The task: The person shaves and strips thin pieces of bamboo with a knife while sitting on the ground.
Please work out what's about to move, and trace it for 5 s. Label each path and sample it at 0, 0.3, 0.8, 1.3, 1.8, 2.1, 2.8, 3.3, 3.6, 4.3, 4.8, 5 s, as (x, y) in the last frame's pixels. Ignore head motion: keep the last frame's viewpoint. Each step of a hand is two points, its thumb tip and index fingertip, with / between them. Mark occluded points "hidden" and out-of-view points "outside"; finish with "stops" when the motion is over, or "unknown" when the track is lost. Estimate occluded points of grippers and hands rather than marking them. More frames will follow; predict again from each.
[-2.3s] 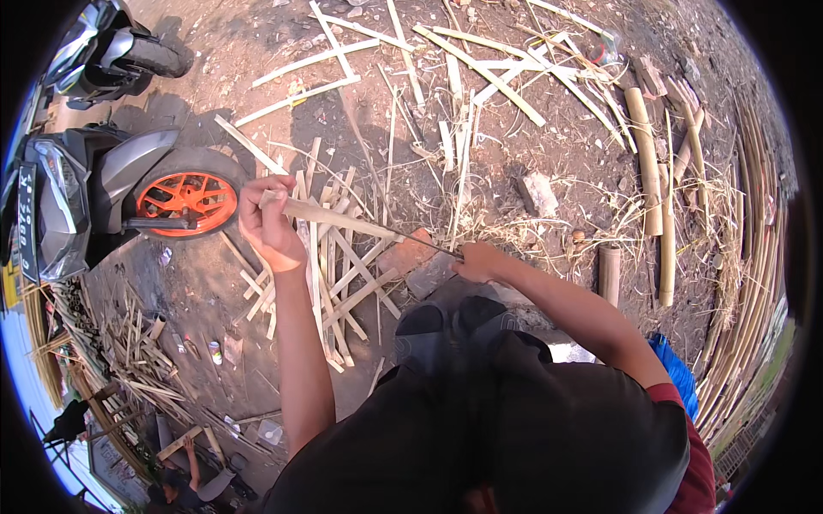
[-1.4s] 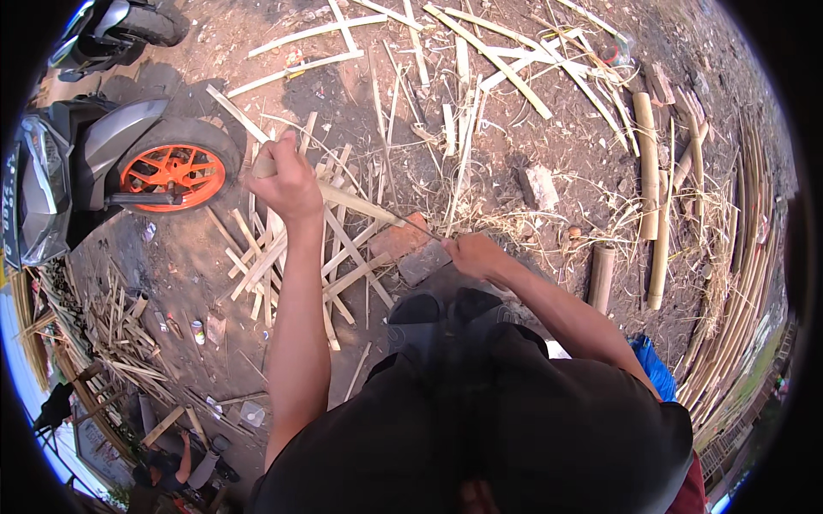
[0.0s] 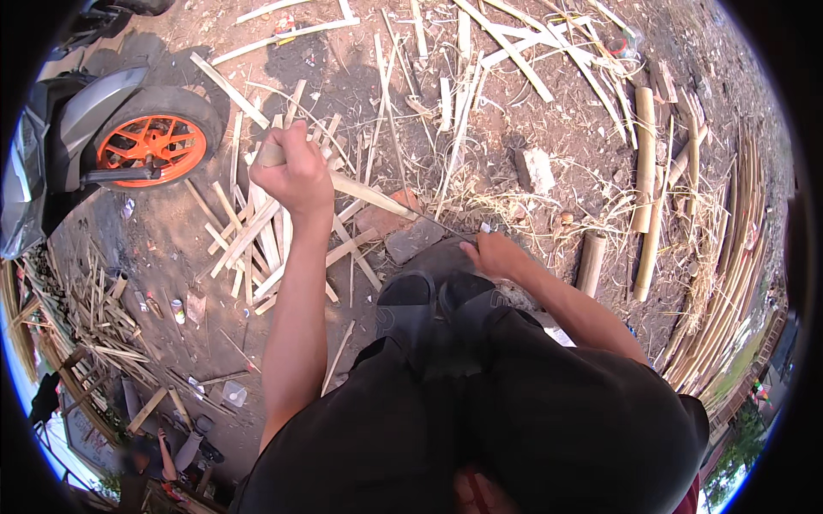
flat bamboo strip: (345, 185) (360, 178) (344, 157) (333, 157) (318, 154) (317, 156) (309, 159) (329, 157) (329, 168) (325, 208) (327, 221) (326, 214)
long knife: (440, 225) (429, 218) (412, 202) (404, 64) (464, 120) (402, 194) (413, 205) (393, 129) (423, 223) (458, 176) (443, 213) (337, 196)
left hand: (290, 122)/(303, 154) (314, 122)/(327, 172) (301, 61)/(312, 106) (283, 68)/(302, 90) (253, 74)/(268, 101) (246, 79)/(247, 119) (233, 95)/(244, 133) (280, 81)/(285, 114) (277, 91)/(288, 123) (211, 194)/(240, 214) (196, 220)/(234, 232) (215, 205)/(244, 199)
right hand: (464, 245)/(484, 249) (442, 222)/(463, 225) (430, 221)/(452, 230) (413, 115)/(442, 129) (473, 163)/(479, 190) (436, 224)/(450, 224) (441, 222)/(457, 232) (433, 161)/(448, 203) (456, 243)/(477, 263) (478, 208)/(489, 237) (437, 232)/(450, 238) (381, 232)/(394, 242)

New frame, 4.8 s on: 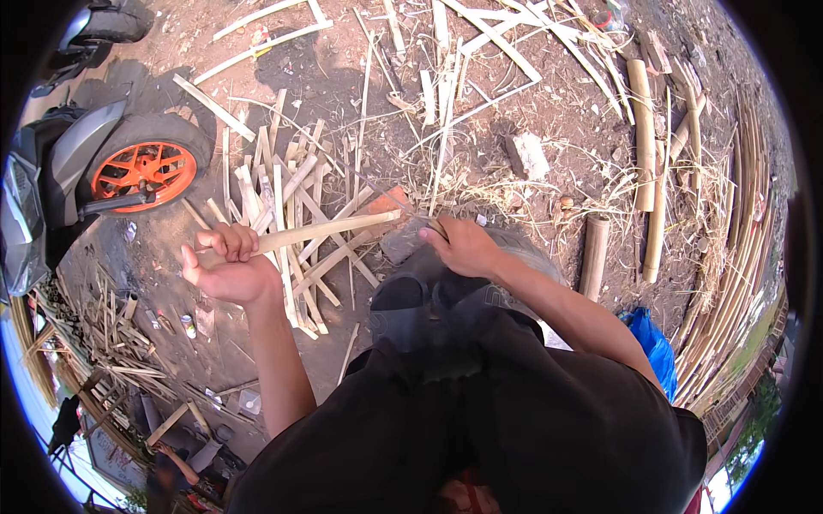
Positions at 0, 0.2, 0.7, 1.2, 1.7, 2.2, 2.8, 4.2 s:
flat bamboo strip: (305, 234) (297, 230) (296, 229) (295, 216) (318, 222) (332, 221) (319, 234) (311, 231)
long knife: (431, 212) (314, 208) (281, 208) (277, 201) (320, 208) (277, 187) (310, 215) (328, 227)
left hand: (180, 247)/(217, 254) (191, 234)/(217, 224) (185, 271)/(182, 223) (216, 224)/(208, 205) (252, 223)/(255, 226) (279, 229)/(272, 227) (259, 241)/(255, 243) (211, 265)/(240, 279)
right hand: (426, 232)/(441, 236) (358, 241)/(377, 247) (341, 249)/(367, 267) (338, 247)/(363, 263) (361, 246)/(382, 250) (355, 251)/(374, 260) (378, 253)/(396, 260) (391, 243)/(406, 248)

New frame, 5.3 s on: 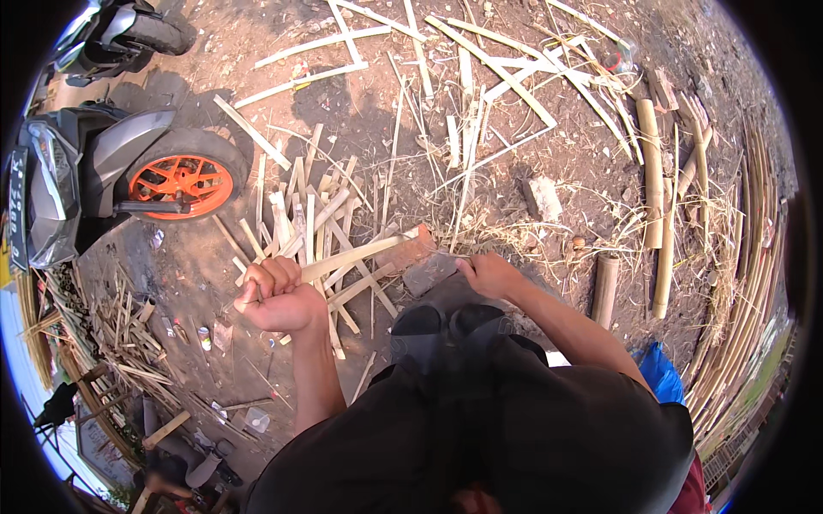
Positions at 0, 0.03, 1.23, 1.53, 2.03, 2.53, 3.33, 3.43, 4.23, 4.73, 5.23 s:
flat bamboo strip: (334, 262) (333, 263) (326, 258) (306, 252) (327, 248) (328, 222) (344, 227) (341, 226) (336, 224) (344, 231) (329, 236)
long knife: (431, 249) (423, 248) (406, 239) (406, 266) (421, 223) (427, 234) (435, 257) (424, 232) (447, 164) (437, 219) (469, 232)
left hand: (244, 278)/(263, 296) (243, 278)/(262, 296) (256, 244)/(274, 269) (228, 234)/(248, 256) (228, 262)/(248, 269) (245, 200)/(269, 222) (266, 187)/(290, 208) (268, 192)/(292, 213) (255, 183)/(278, 209) (260, 191)/(287, 213) (248, 208)/(275, 222)
right hand: (459, 261)/(475, 272) (454, 263)/(470, 275) (437, 256)/(455, 268) (441, 273)/(456, 278) (452, 250)/(467, 262) (445, 249)/(462, 263) (453, 262)/(470, 275) (449, 250)/(465, 273) (476, 203)/(480, 237) (467, 260)/(481, 271) (479, 255)/(492, 267)

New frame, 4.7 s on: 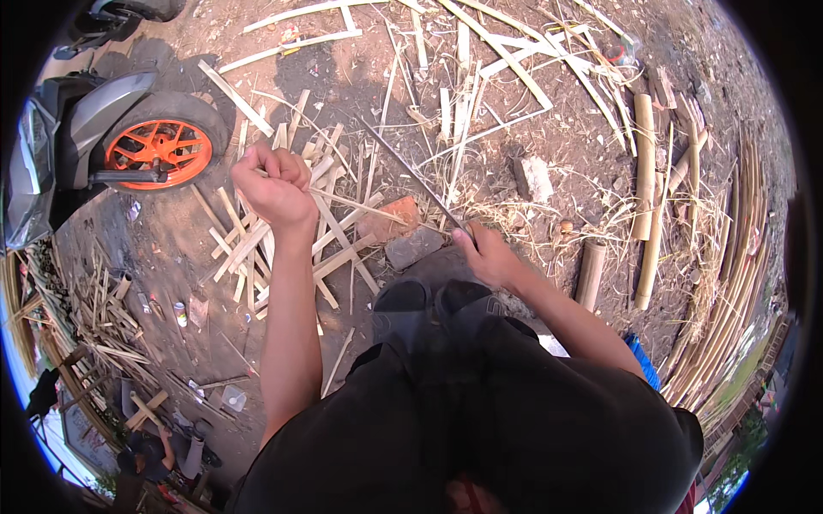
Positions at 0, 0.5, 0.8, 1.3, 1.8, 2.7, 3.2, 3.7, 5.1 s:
flat bamboo strip: (329, 195) (313, 200) (325, 195) (325, 187) (320, 209) (327, 206) (322, 212) (325, 218) (273, 198)
long knife: (426, 190) (458, 206) (427, 223) (441, 238) (429, 231) (429, 225) (427, 226) (428, 233) (393, 196)
left hand: (240, 149)/(268, 175) (225, 168)/(254, 184) (250, 156)/(268, 179) (247, 148)/(263, 170) (233, 198)/(247, 216) (232, 186)/(263, 215) (226, 195)/(263, 223) (244, 191)/(277, 222) (193, 137)/(217, 173)
right hand: (456, 235)/(469, 247) (468, 230)/(480, 244) (442, 233)/(458, 243) (459, 250)/(474, 261) (468, 257)/(477, 271) (455, 232)/(466, 248) (458, 251)/(470, 264) (458, 260)/(474, 269) (436, 204)/(454, 212)

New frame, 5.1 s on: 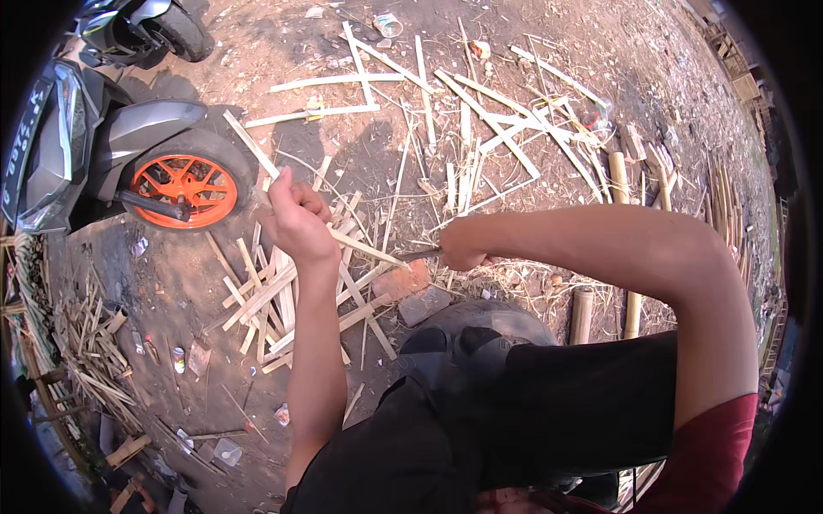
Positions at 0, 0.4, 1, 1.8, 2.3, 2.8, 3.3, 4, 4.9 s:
flat bamboo strip: (342, 239) (337, 254) (329, 250) (316, 273) (323, 263) (319, 280) (316, 267) (313, 276) (329, 249)
long knife: (418, 253) (403, 271) (385, 217) (408, 302) (412, 306) (412, 289) (409, 246) (407, 245) (421, 281)
left hand: (274, 172)/(292, 210) (289, 208)/(300, 218) (268, 196)/(293, 215) (257, 229)/(282, 244) (266, 212)/(289, 236) (256, 227)/(274, 250) (248, 227)/(265, 245) (235, 252)/(249, 259) (267, 218)/(281, 219)
right hand: (454, 259)/(468, 266) (415, 273)/(413, 293) (409, 271)/(427, 280) (423, 319)/(442, 328) (431, 316)/(448, 322) (431, 313)/(448, 316) (428, 286)/(442, 297) (428, 297)/(441, 309) (426, 304)/(444, 311)

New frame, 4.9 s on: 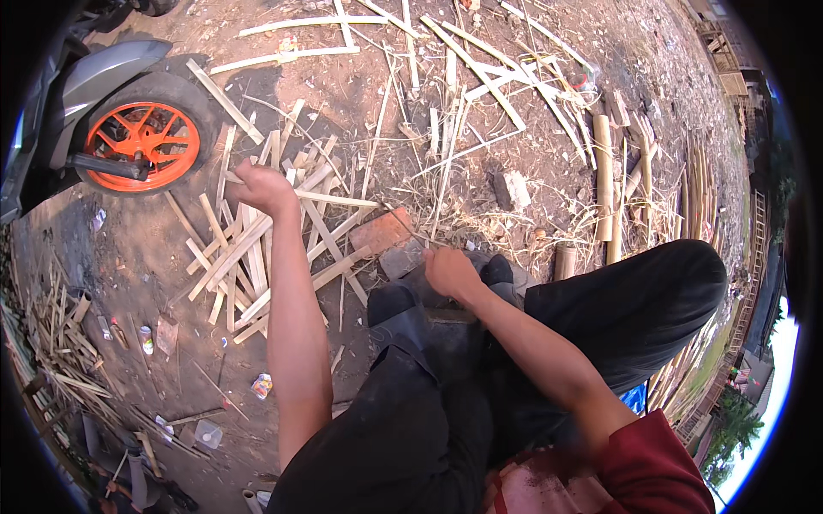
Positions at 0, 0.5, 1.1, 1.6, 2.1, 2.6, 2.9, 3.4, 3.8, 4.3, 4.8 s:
flat bamboo strip: (309, 195) (320, 182) (319, 186) (330, 179) (312, 186) (319, 183) (312, 187) (338, 182) (342, 174) (322, 182) (324, 184)
long knife: (410, 230) (430, 250) (406, 212) (421, 229) (394, 211) (408, 204) (405, 215) (416, 228) (426, 237) (400, 203) (400, 164)
left hand: (238, 162)/(253, 164) (255, 138)/(264, 141) (248, 146)/(263, 150) (253, 138)/(266, 143) (243, 145)/(258, 148) (247, 138)/(263, 147) (244, 142)/(262, 149) (271, 123)/(287, 132) (259, 127)/(274, 137) (257, 129)/(274, 140) (262, 146)/(277, 156)
right hand: (417, 255)/(435, 262) (420, 247)/(437, 255) (408, 232)/(423, 241) (417, 233)/(432, 240) (417, 237)/(434, 246) (411, 236)/(429, 251) (410, 238)/(424, 244) (423, 235)/(438, 245) (420, 247)/(434, 247) (420, 223)/(444, 235) (420, 212)/(436, 226)

